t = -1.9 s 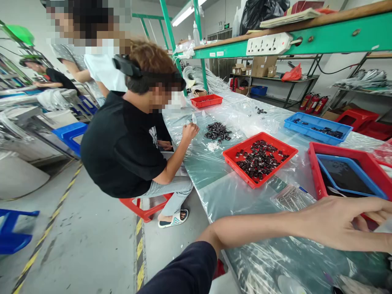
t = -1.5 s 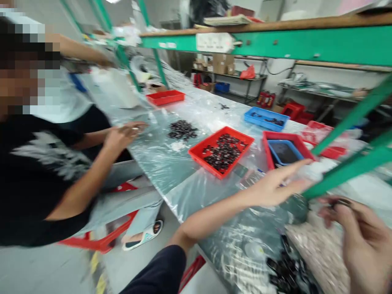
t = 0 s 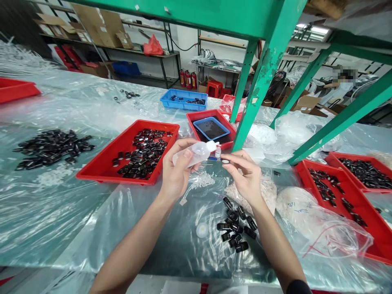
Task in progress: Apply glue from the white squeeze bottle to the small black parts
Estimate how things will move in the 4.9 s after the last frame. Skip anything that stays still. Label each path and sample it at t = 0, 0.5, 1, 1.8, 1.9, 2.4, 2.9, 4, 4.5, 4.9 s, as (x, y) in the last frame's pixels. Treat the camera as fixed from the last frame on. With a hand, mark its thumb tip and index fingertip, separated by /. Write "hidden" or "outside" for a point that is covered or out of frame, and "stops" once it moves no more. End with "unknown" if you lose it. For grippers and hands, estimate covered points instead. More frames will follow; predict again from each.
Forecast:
white squeeze bottle: (194, 154) (195, 157) (193, 158) (188, 160) stops
small black part: (225, 162) (221, 165) (216, 168) (212, 172) stops
left hand: (193, 149)/(198, 145) (197, 151)/(199, 152) (194, 148)/(197, 152) (190, 148)/(191, 157) (190, 148)/(192, 156) (192, 151)/(194, 155) (190, 148)/(190, 156) stops
right hand: (223, 164)/(220, 157) (219, 168)/(215, 164) (214, 172)/(210, 169) (210, 175)/(206, 173) stops

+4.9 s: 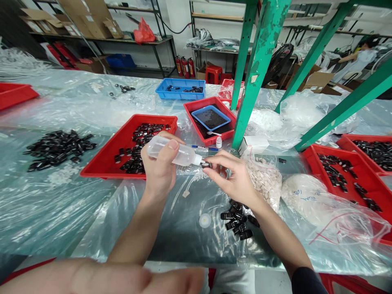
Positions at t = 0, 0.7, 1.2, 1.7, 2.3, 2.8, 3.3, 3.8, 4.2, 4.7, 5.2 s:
white squeeze bottle: (175, 152) (175, 152) (175, 152) (175, 153) (175, 153) (175, 153) (177, 153) (177, 157) stops
left hand: (178, 143)/(181, 148) (181, 140)/(182, 148) (181, 140)/(182, 148) (180, 141)/(181, 148) (180, 141)/(180, 149) (181, 141)/(181, 150) (178, 137)/(181, 149) (176, 146)/(182, 150) (180, 149)/(186, 151) stops
right hand: (204, 168)/(200, 165) (204, 169)/(200, 165) (204, 169)/(200, 165) (204, 170)/(201, 166) (204, 169)/(201, 165) (204, 169)/(201, 165) (202, 171)/(205, 166) (203, 167)/(213, 162) stops

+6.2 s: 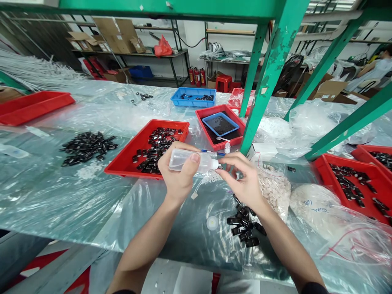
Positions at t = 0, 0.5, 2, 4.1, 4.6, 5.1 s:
white squeeze bottle: (193, 162) (191, 160) (195, 137) (198, 208) stops
small black part: (220, 166) (219, 167) (220, 166) (234, 157) (232, 159) (231, 161)
left hand: (196, 153)/(198, 155) (194, 152)/(195, 154) (186, 135)/(196, 136) (191, 198)/(195, 196) unknown
right hand: (216, 169)/(216, 165) (218, 170)/(214, 166) (219, 169)/(214, 167) (229, 160)/(227, 154) unknown

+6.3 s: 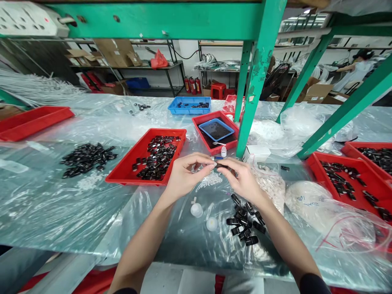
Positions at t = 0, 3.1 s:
left hand: (214, 166)/(214, 165) (212, 163)/(216, 154)

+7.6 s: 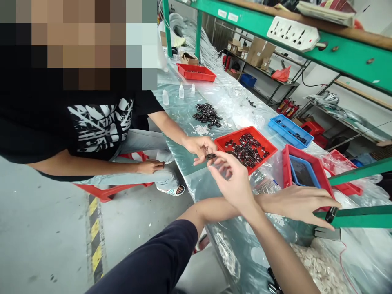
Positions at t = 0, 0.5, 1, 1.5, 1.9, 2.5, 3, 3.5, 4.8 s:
small black part: (331, 215) (323, 193) (315, 172) (320, 178) (322, 182) (323, 183) (321, 179) hidden (316, 173)
small black part: (211, 156) (296, 188) outside outside outside outside (381, 267) (263, 180) hidden
left hand: (336, 229)/(341, 215) (319, 194)/(322, 180) (314, 182)/(325, 162) (321, 188)/(330, 166) (320, 192)/(334, 173) (321, 192)/(336, 173) (320, 189)/(330, 170) (315, 187)/(318, 172) (316, 184)/(327, 164)
right hand: (211, 164)/(211, 153) (311, 189)/(308, 183) outside outside outside outside outside (286, 195)/(279, 184) (308, 206)/(297, 205)

